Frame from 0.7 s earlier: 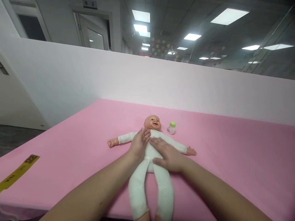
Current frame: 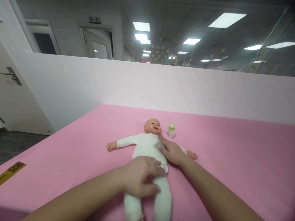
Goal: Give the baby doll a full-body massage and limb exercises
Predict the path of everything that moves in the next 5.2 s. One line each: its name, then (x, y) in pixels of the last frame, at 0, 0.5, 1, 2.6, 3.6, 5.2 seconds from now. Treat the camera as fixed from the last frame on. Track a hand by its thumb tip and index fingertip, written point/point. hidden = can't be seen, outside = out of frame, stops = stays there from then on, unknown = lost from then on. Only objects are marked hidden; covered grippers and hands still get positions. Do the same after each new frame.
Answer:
left hand: (160, 193)/(170, 177) (152, 149)/(156, 139) (144, 140)/(145, 133) (160, 181)/(172, 169) (145, 139)/(146, 135) (155, 151)/(159, 142)

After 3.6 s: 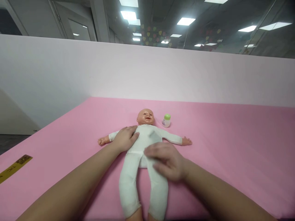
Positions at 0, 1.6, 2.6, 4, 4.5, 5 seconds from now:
left hand: (139, 132)/(141, 128) (151, 144)/(155, 134) (139, 134)/(140, 128) (113, 126)/(110, 125) (110, 124)/(111, 123) (109, 124)/(110, 123)
right hand: (153, 165)/(143, 155) (155, 139)/(154, 132) (148, 150)/(146, 135) (181, 130)/(181, 127) (181, 129)/(179, 127) (179, 126)/(178, 128)

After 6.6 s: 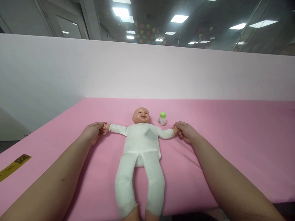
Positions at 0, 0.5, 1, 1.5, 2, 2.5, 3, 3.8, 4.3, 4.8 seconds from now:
left hand: (105, 124)/(107, 123) (107, 125)/(107, 123) (106, 126)/(107, 123) (106, 123)/(106, 124) (106, 126)/(107, 123) (108, 124)/(107, 124) (107, 126)/(108, 123) (107, 126)/(107, 123) (112, 125)/(111, 124) (121, 123)/(119, 123)
right hand: (175, 124)/(176, 127) (175, 128)/(176, 126) (175, 126)/(174, 126) (175, 126)/(177, 128) (175, 128)/(173, 125) (175, 127)/(175, 129) (175, 129)/(173, 126) (176, 124)/(177, 121) (171, 129)/(171, 129) (169, 122)/(171, 120)

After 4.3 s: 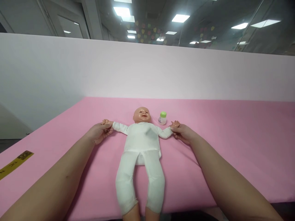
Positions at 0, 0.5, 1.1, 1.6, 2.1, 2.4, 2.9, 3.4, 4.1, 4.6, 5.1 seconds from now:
left hand: (112, 125)/(112, 124) (122, 123)/(119, 122) (135, 136)/(141, 130) (117, 122)/(115, 122) (131, 128)/(133, 121) (136, 135)/(141, 129) (124, 122)/(122, 120) (124, 122)/(122, 118) (133, 139)/(143, 134) (120, 122)/(118, 121) (126, 125)/(125, 118)
right hand: (171, 129)/(171, 129) (169, 122)/(171, 119) (155, 138)/(147, 134) (171, 123)/(173, 122) (161, 130)/(159, 122) (155, 141)/(147, 137) (169, 123)/(170, 118) (170, 122)/(173, 115) (158, 141)/(149, 139) (172, 122)/(172, 119) (167, 124)/(167, 117)

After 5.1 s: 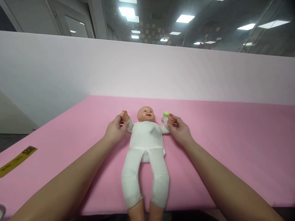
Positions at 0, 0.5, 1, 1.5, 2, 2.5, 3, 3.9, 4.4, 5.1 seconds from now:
left hand: (129, 123)/(128, 117) (136, 132)/(142, 124) (125, 122)/(124, 120) unknown
right hand: (169, 124)/(170, 117) (159, 136)/(153, 130) (173, 122)/(173, 121) (168, 126)/(170, 119) (158, 142)/(151, 136) (175, 122)/(177, 120) (168, 127)/(170, 120) (173, 122)/(174, 120) (175, 124)/(176, 122) (160, 140)/(151, 138)

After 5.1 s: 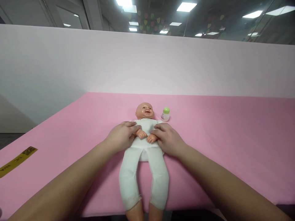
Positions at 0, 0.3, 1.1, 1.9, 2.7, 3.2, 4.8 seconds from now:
left hand: (135, 133)/(141, 127) (126, 121)/(126, 119) (111, 124)/(111, 119) (120, 214)/(113, 183) (115, 216)/(114, 190) (116, 210)/(112, 185) (122, 206)/(120, 182)
right hand: (160, 137)/(151, 134) (167, 124)/(168, 118) (175, 122)/(179, 119) (174, 123)/(178, 118) (174, 120)/(178, 115) (174, 119)/(179, 113) (169, 121)/(172, 113)

